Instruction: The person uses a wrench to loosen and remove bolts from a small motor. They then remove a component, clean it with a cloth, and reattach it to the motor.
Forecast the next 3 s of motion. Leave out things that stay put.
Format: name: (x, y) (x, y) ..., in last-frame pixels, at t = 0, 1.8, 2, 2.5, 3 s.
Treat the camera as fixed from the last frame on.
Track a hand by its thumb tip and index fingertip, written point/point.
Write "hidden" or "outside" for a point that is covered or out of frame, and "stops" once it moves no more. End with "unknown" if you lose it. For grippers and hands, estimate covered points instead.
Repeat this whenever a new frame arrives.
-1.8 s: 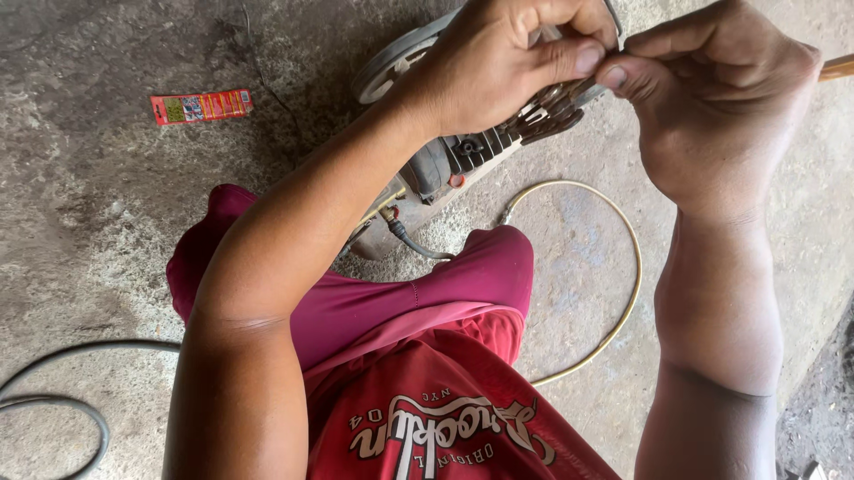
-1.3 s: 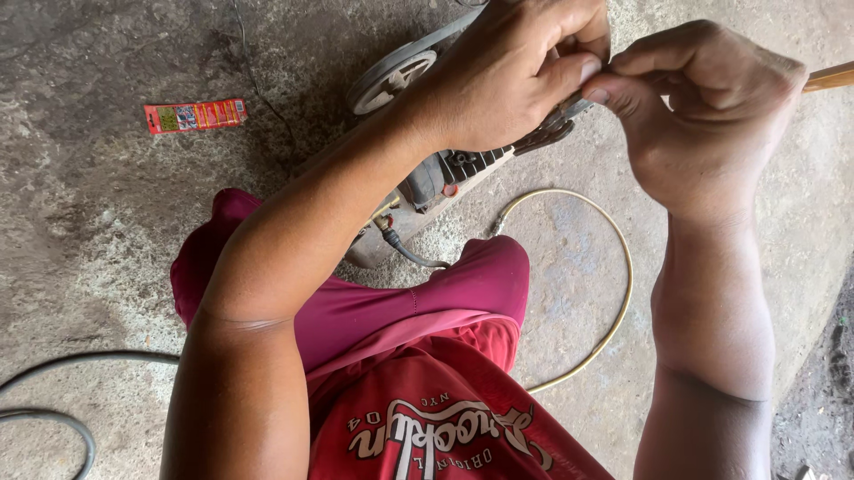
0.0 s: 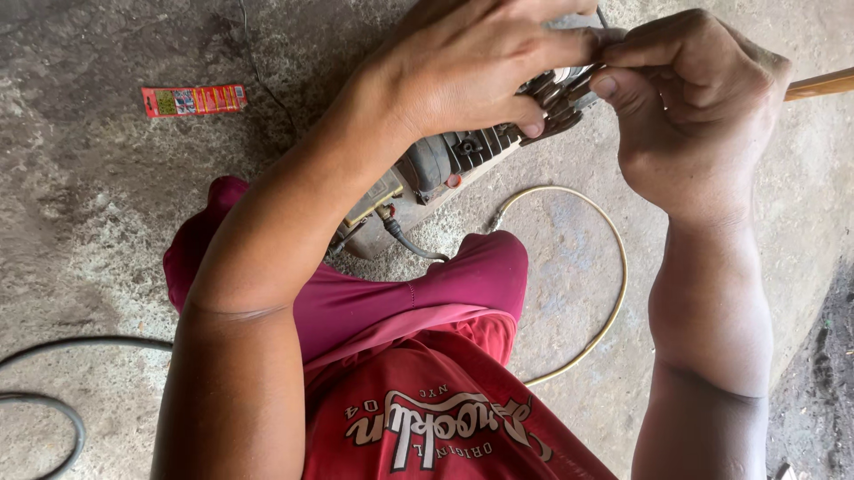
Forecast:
folding hex key set: (566, 96) (557, 78) (568, 85) (556, 83) (559, 92)
left hand: (532, 127)/(591, 54) (566, 130)/(552, 82) unknown
right hand: (608, 67)/(623, 73) (577, 80)/(596, 76) (570, 78)/(590, 71) (581, 79)/(596, 75) (577, 76)/(588, 75)

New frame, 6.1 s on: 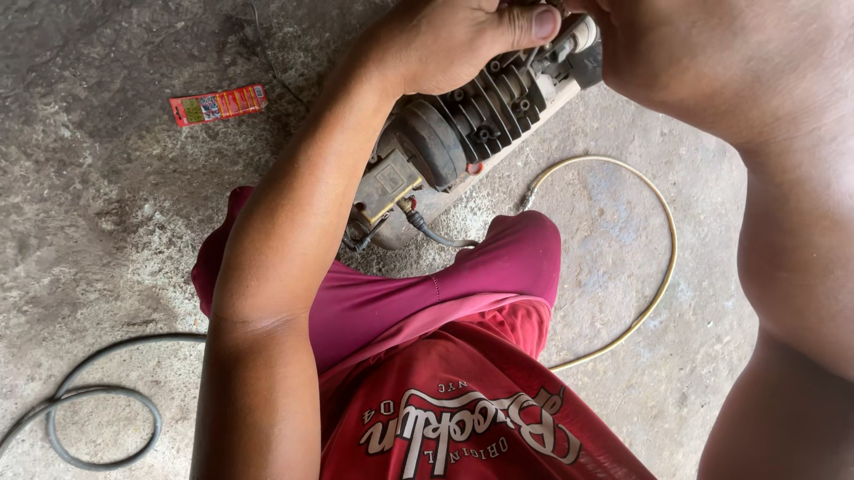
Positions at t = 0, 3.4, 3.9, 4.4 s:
folding hex key set: (550, 11) (506, 31) (502, 31) (526, 31)
left hand: (550, 20)/(565, 18) (494, 64)/(491, 20) (490, 64)/(482, 31) (525, 74)/(520, 35)

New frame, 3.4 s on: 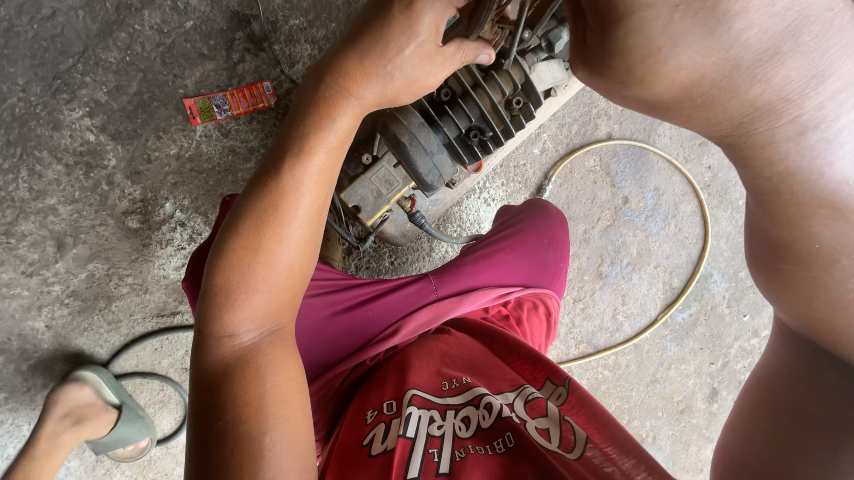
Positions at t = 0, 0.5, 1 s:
left hand: (490, 56)/(485, 8) (486, 56)/(477, 19) (514, 71)/(510, 26)

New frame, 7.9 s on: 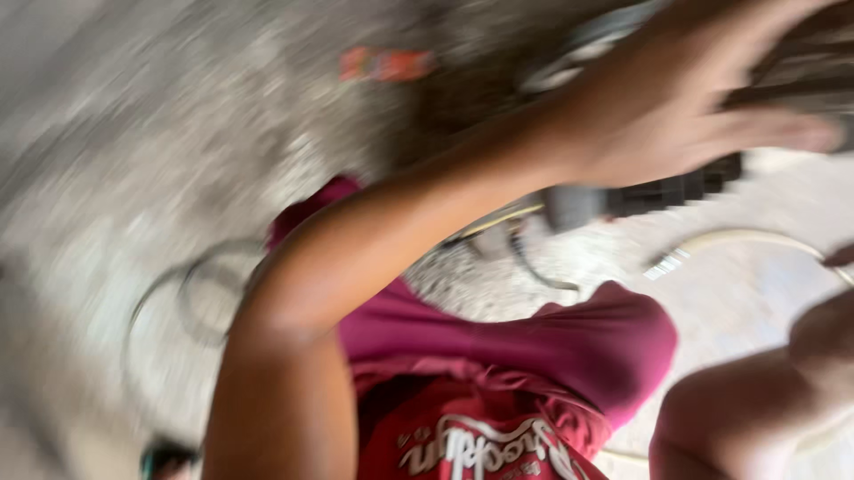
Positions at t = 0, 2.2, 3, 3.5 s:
folding hex key set: (794, 73) (814, 77) (791, 78) (820, 47)
left hand: (770, 158)/(821, 30) (743, 131)/(807, 90) (747, 78)/(765, 42) (725, 157)/outside
right hand: (743, 240)/(752, 252) outside (830, 79)/outside (849, 105)/outside

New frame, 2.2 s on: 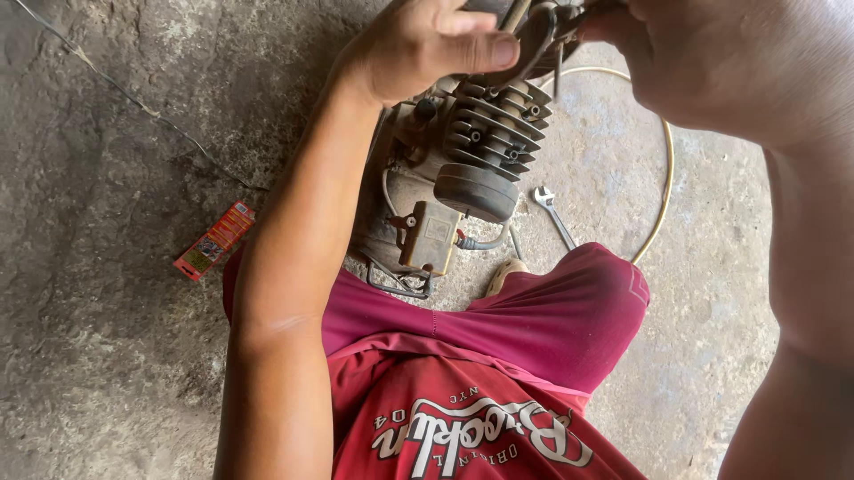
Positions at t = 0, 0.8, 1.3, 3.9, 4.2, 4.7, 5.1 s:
folding hex key set: (536, 37) (537, 52) (546, 37) (537, 29) (516, 84) (501, 109) (506, 105)
left hand: (524, 80)/(523, 34) (516, 66)/(494, 38) (551, 110)/(559, 21) (569, 75)/(564, 29) (542, 115)/(536, 79) (534, 141)/(514, 111) (512, 165)/(511, 94)
right hand: (593, 41)/(592, 11) (561, 44)/(580, 33) (586, 52)/(593, 19) (585, 45)/(589, 27) (552, 84)/(571, 81) (525, 125)/(565, 121) (530, 119)/(584, 116)

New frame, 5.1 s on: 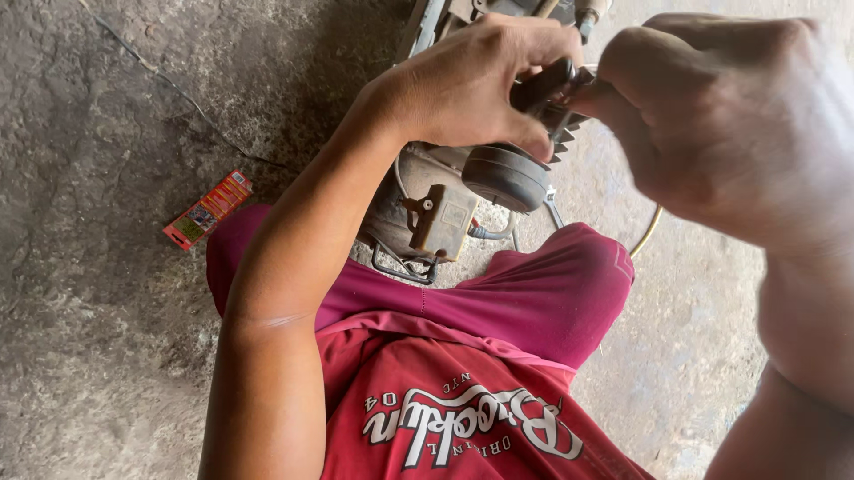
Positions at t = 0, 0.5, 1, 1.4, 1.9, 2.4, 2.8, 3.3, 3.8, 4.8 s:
folding hex key set: (550, 91) (587, 93) (578, 100) (592, 85) (571, 92) (583, 100) (579, 97) (587, 103) (580, 97) (573, 83)
left hand: (543, 155)/(552, 81) (566, 142)/(589, 57) (557, 168)/(618, 84) (590, 133)/(598, 45) (566, 166)/(591, 69) (558, 139)/(611, 76) (563, 144)/(563, 51) (572, 156)/(585, 82) (562, 140)/(619, 74) (569, 177)/(622, 30)
right hand: (579, 107)/(639, 108) (629, 79)/(688, 89) (619, 88)/(637, 92) (646, 70)/(677, 72) (618, 79)/(663, 70) (639, 92)/(638, 85) (632, 61)/(661, 65) (640, 71)/(654, 58) (611, 83)/(639, 71) (627, 69)/(617, 65)

